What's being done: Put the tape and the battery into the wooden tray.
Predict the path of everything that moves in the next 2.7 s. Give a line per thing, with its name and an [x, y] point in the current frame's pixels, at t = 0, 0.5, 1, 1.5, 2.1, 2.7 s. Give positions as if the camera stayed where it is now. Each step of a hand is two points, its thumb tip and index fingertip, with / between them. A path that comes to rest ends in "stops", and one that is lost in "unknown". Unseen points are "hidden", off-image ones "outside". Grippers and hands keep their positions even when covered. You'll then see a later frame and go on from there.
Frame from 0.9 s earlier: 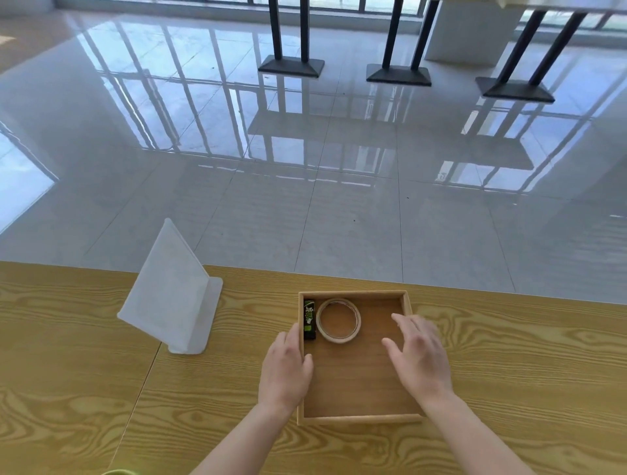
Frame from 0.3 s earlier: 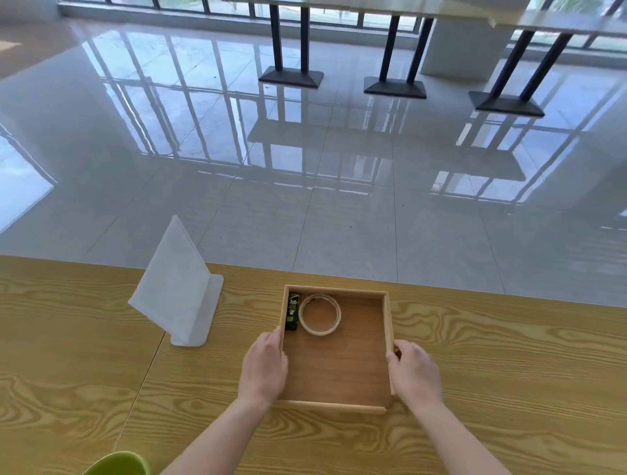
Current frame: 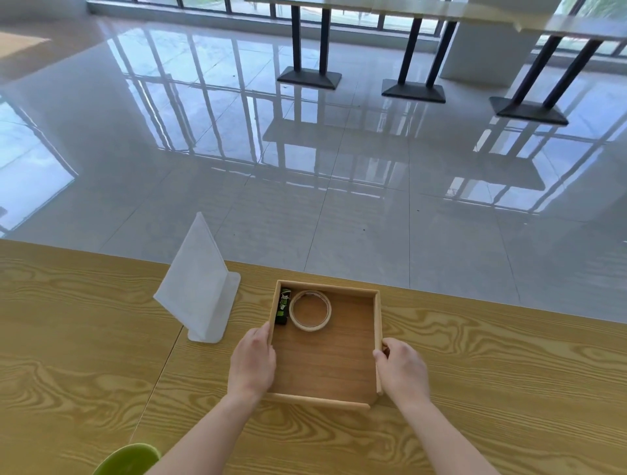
square wooden tray: [324, 344] [290, 331] stops
left hand: [268, 342]/[270, 320] [230, 330]/[240, 324] [230, 329]/[239, 317] [203, 337]/[202, 343] [193, 326]/[193, 339] [220, 354]/[205, 348]
right hand: [379, 347]/[386, 335] [343, 334]/[346, 333] [341, 337]/[346, 331] stops

